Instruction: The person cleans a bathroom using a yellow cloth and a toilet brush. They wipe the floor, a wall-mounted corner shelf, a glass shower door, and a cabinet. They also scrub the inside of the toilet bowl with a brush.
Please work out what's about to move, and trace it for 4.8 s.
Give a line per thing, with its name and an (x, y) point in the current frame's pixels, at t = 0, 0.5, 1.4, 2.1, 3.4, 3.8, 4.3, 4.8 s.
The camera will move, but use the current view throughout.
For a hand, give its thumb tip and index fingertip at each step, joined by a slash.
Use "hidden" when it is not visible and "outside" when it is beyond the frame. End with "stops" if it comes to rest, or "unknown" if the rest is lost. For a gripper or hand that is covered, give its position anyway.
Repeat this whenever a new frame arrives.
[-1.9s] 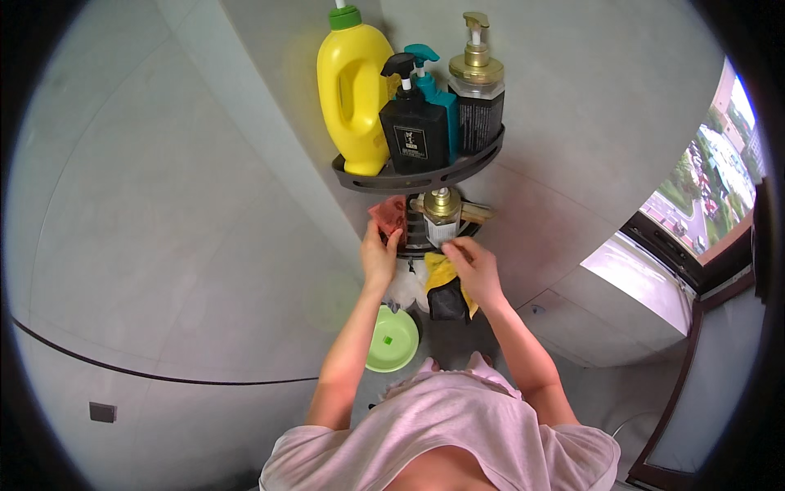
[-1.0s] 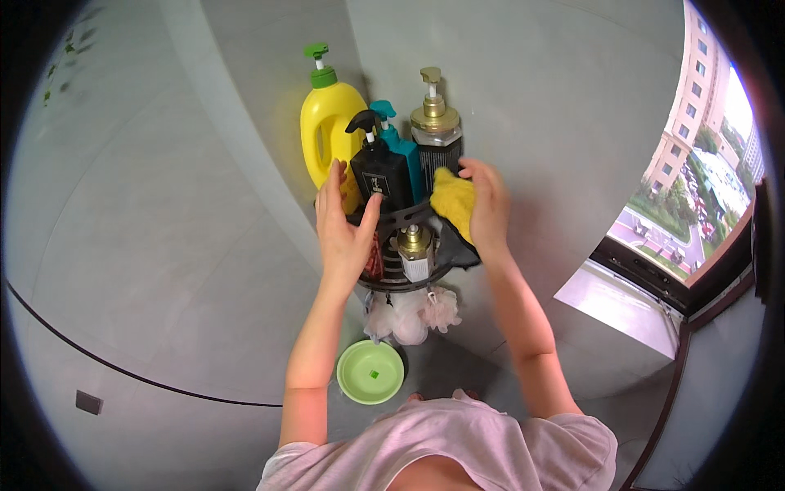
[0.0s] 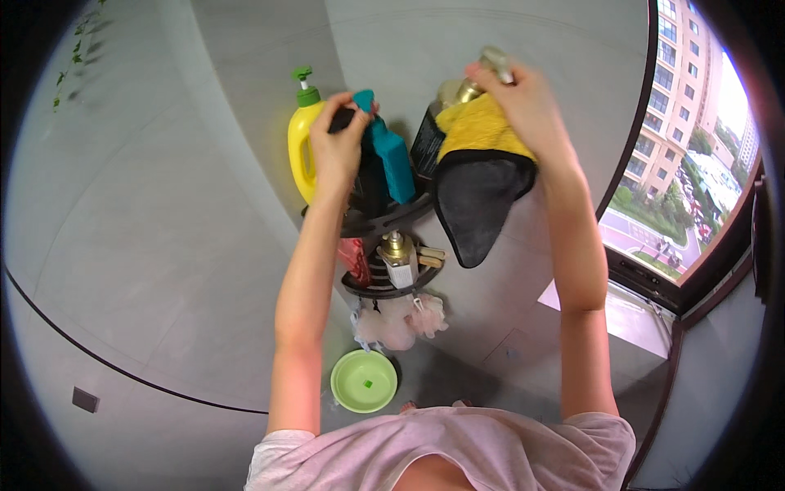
yellow and dark grey cloth: (481, 172) (625, 335) (618, 323) (591, 343) (609, 399) (599, 375) (502, 301) (484, 213)
large yellow bottle with green pump: (308, 147) (308, 147) (308, 147) (308, 147) (659, 310) (649, 301) stops
black pump bottle: (367, 178) (502, 267) (586, 292) (584, 283) stops
teal pump bottle: (392, 160) (543, 252) (606, 277) (608, 266) stops
dark-labelled bottle with gold pump: (439, 126) (603, 296) (621, 285) stops
left hand: (370, 107)/(364, 98) (561, 199)/(558, 178) (608, 275)/(606, 243) (323, 155)/(282, 141) (650, 323)/(650, 304) (622, 341)/(631, 315) (501, 316)/(500, 283) (346, 189)/(350, 169)
right hand: (471, 73)/(476, 79) (640, 262)/(641, 265) (628, 274)/(629, 274) (631, 294)/(631, 286) (639, 382)/(638, 377) (629, 347)/(623, 345) (507, 311)/(513, 273) (484, 196)/(494, 159)

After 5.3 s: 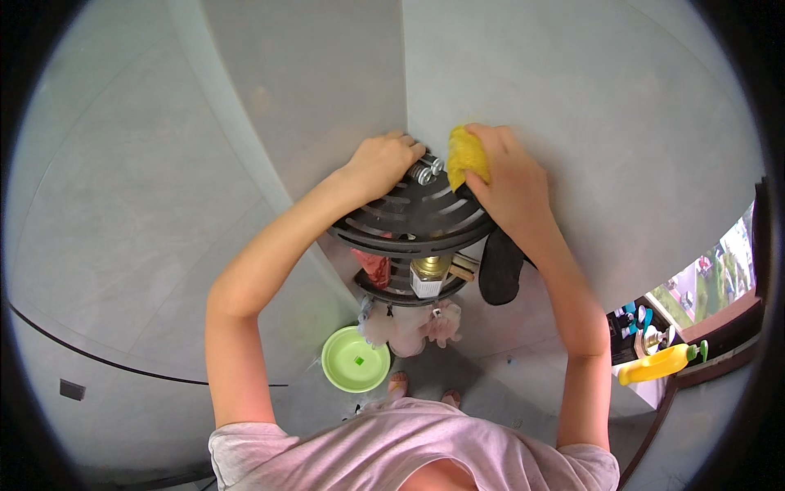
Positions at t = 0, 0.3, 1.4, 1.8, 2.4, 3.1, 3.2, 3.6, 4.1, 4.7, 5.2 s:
yellow and dark grey cloth: (478, 190) (471, 198) (466, 219) (455, 227) (440, 226) (461, 215) (443, 216) (466, 218) (465, 210) (470, 223) (424, 245)
small clear bottle with black cap: (430, 162) (431, 167) (355, 189) (290, 197) (276, 197) (274, 199) (268, 201) (258, 220) (225, 296) (234, 281) (237, 268)
small clear bottle with black cap: (418, 173) (420, 178) (387, 213) (342, 219) (329, 221) (331, 223) (328, 225) (322, 234) (273, 281) (290, 265) (298, 252)
left hand: (401, 169)/(417, 152) (402, 171)/(423, 148) (366, 208)/(362, 194) (321, 209)/(317, 200) (307, 210)/(307, 196) (304, 217)/(304, 201) (302, 218)/(303, 202) (291, 233)/(292, 214) (250, 291)/(246, 272) (266, 276)/(262, 255) (272, 268)/(265, 248)
right hand: (475, 172)/(476, 134) (462, 184)/(462, 149) (421, 195)/(400, 162) (390, 191)/(375, 158) (398, 220)/(371, 207) (441, 199)/(425, 214) (405, 199)/(386, 205) (455, 207)/(446, 221) (439, 186)/(424, 187) (456, 186)/(451, 179) (383, 222)/(364, 222)

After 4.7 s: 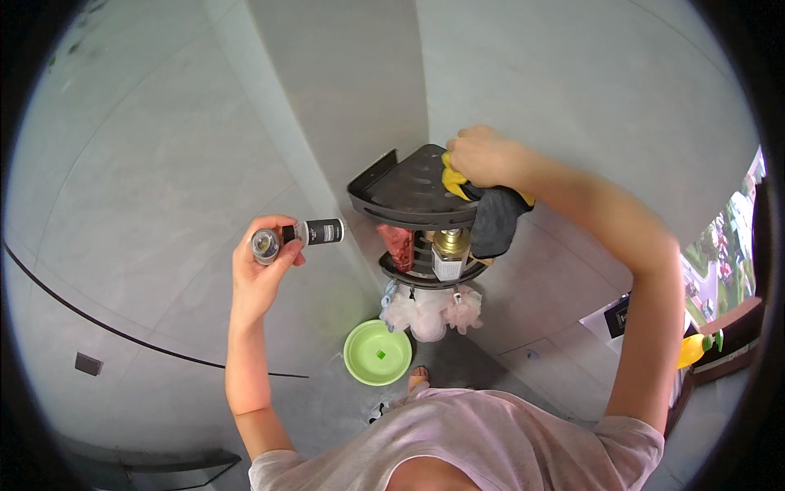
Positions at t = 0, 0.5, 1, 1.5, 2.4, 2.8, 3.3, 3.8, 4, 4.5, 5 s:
yellow and dark grey cloth: (486, 206) (442, 224) (450, 213) (454, 206) (507, 202) (466, 202) (438, 227) (487, 190) (492, 179) (480, 196) (476, 200)
small clear bottle with black cap: (266, 244) (270, 234) (259, 281) (260, 270) (262, 244) (277, 238) (292, 224) (311, 219) (313, 217) (302, 237) (300, 220)
small clear bottle with black cap: (319, 231) (326, 221) (301, 261) (311, 256) (313, 254) (327, 252) (334, 239) (353, 241) (352, 244) (345, 228) (331, 227)
left hand: (296, 244)/(292, 225) (301, 238)/(296, 221) (285, 275)/(277, 260) (292, 264)/(287, 250) (281, 232)/(290, 251) (293, 229)/(300, 252) (302, 215)/(313, 242) (321, 213)/(333, 241) (325, 212)/(338, 239) (319, 231)/(328, 217) (315, 214)/(330, 202)
right hand: (471, 172)/(467, 166) (404, 202)/(386, 203) (400, 165)/(394, 152) (401, 190)/(400, 182) (474, 175)/(477, 173) (417, 178)/(409, 183) (390, 200)/(382, 175) (466, 146)/(472, 135) (437, 124)/(427, 100) (433, 168)/(408, 141) (429, 175)/(412, 156)

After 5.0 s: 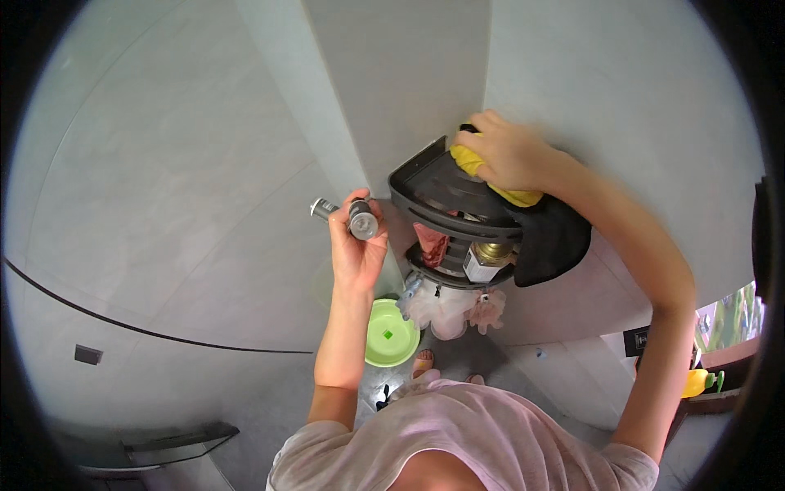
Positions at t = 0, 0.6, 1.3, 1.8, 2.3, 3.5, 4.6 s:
yellow and dark grey cloth: (527, 206) (518, 210) (548, 214) (478, 205) (523, 195) (497, 219) (556, 192)
small clear bottle with black cap: (325, 210) (326, 209) (323, 212) (324, 213) (327, 212) (330, 205) (322, 189)
small clear bottle with black cap: (362, 220) (366, 215) (361, 216) (365, 219) (366, 219) (370, 210) (346, 213)
left hand: (343, 204)/(361, 190) (344, 201)/(362, 189) (340, 202)/(359, 189) (344, 202)/(364, 190) (345, 205)/(364, 193) (338, 196)/(361, 196) (335, 181)/(343, 217)
right hand: (478, 170)/(461, 146) (462, 167)/(451, 145) (535, 202)/(521, 214) (462, 184)/(426, 172) (486, 144)/(478, 134) (459, 172)/(451, 166) (574, 180)/(539, 160)

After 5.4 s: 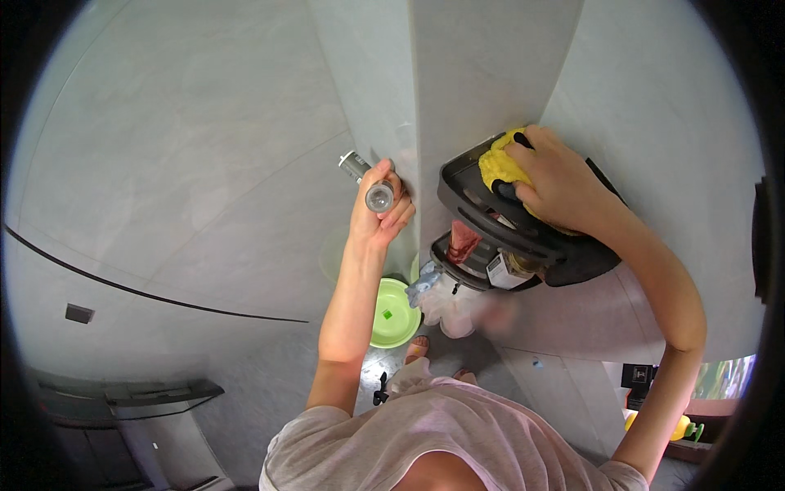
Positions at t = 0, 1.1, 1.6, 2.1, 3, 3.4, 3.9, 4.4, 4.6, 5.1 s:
yellow and dark grey cloth: (527, 203) (583, 223) (618, 178) (564, 171) (651, 218) (657, 132) (615, 326) (592, 396) (589, 396) (584, 398)
small clear bottle with black cap: (356, 166) (354, 168) (354, 169) (355, 168) (337, 207) (358, 214) (499, 153) (628, 202) (636, 182) (590, 177)
small clear bottle with black cap: (379, 196) (377, 197) (376, 195) (381, 193) (383, 218) (461, 236) (535, 194) (620, 221) (629, 212) (629, 212)
left hand: (378, 158)/(383, 202) (379, 161)/(388, 197) (378, 160)/(382, 201) (382, 160)/(382, 198) (361, 184)/(373, 206) (417, 180)/(425, 197) (518, 152)/(501, 143) (615, 196)/(617, 179) (618, 170)/(625, 154) (572, 172)/(598, 153)
right hand: (522, 185)/(512, 152) (595, 244)/(591, 245) (597, 218)/(592, 213) (552, 141)/(531, 133) (631, 267)/(624, 261) (613, 166)/(608, 158) (640, 297)/(642, 262) (601, 397)/(616, 370) (598, 401)/(613, 372) (593, 404)/(608, 377)

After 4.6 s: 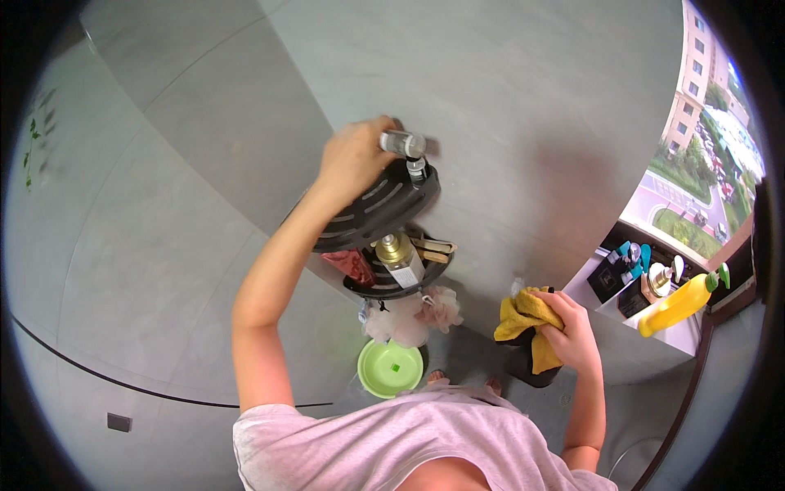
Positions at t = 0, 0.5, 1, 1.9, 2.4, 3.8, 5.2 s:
yellow and dark grey cloth: (529, 329) (528, 334) (529, 341) (600, 371) (601, 371) (514, 365) (573, 369)
black pump bottle: (608, 276) (608, 276) (608, 276) (608, 276) (606, 277) (325, 182) (325, 218)
teal pump bottle: (637, 260) (637, 260) (637, 260) (637, 260) (627, 265) (336, 153) (351, 198)
small clear bottle with black cap: (402, 144) (388, 166) stops
left hand: (389, 148)/(387, 133) (381, 172)/(388, 146) (394, 176)/(385, 151) (619, 279)/(617, 233) (623, 258)/(630, 243) (312, 119)/(312, 112) (601, 310)/(617, 278)
right hand: (545, 328)/(538, 294) (545, 334)/(539, 302) (546, 341)/(541, 309) (622, 349)/(613, 354) (620, 351)/(614, 353) (530, 333)/(532, 327) (597, 339)/(603, 319)

